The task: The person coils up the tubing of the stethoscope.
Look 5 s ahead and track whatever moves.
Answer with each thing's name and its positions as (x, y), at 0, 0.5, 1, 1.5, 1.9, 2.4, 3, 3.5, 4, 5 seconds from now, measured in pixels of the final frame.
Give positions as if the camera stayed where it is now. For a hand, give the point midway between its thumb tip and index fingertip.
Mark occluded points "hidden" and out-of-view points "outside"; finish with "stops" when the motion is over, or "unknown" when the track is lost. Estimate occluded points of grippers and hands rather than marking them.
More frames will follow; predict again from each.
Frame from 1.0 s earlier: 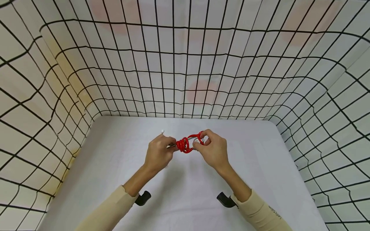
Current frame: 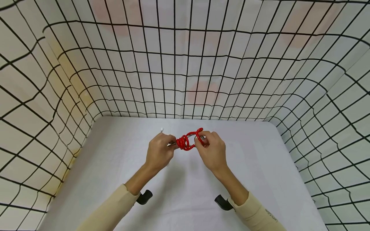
right hand: (200, 138) (201, 138) (199, 140) (200, 139) (199, 140) (199, 138) (200, 136) (204, 140) (206, 142) (209, 143)

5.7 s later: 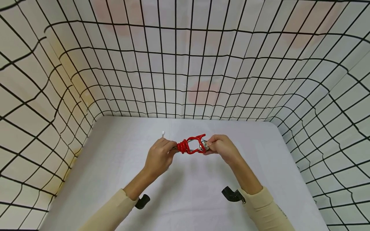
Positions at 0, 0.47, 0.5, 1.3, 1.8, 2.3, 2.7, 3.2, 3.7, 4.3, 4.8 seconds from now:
stethoscope with red tubing: (184, 146) (183, 147) (183, 147) (184, 148) (184, 146) (185, 147) (186, 147) (187, 147) (189, 147) (191, 150) (191, 151)

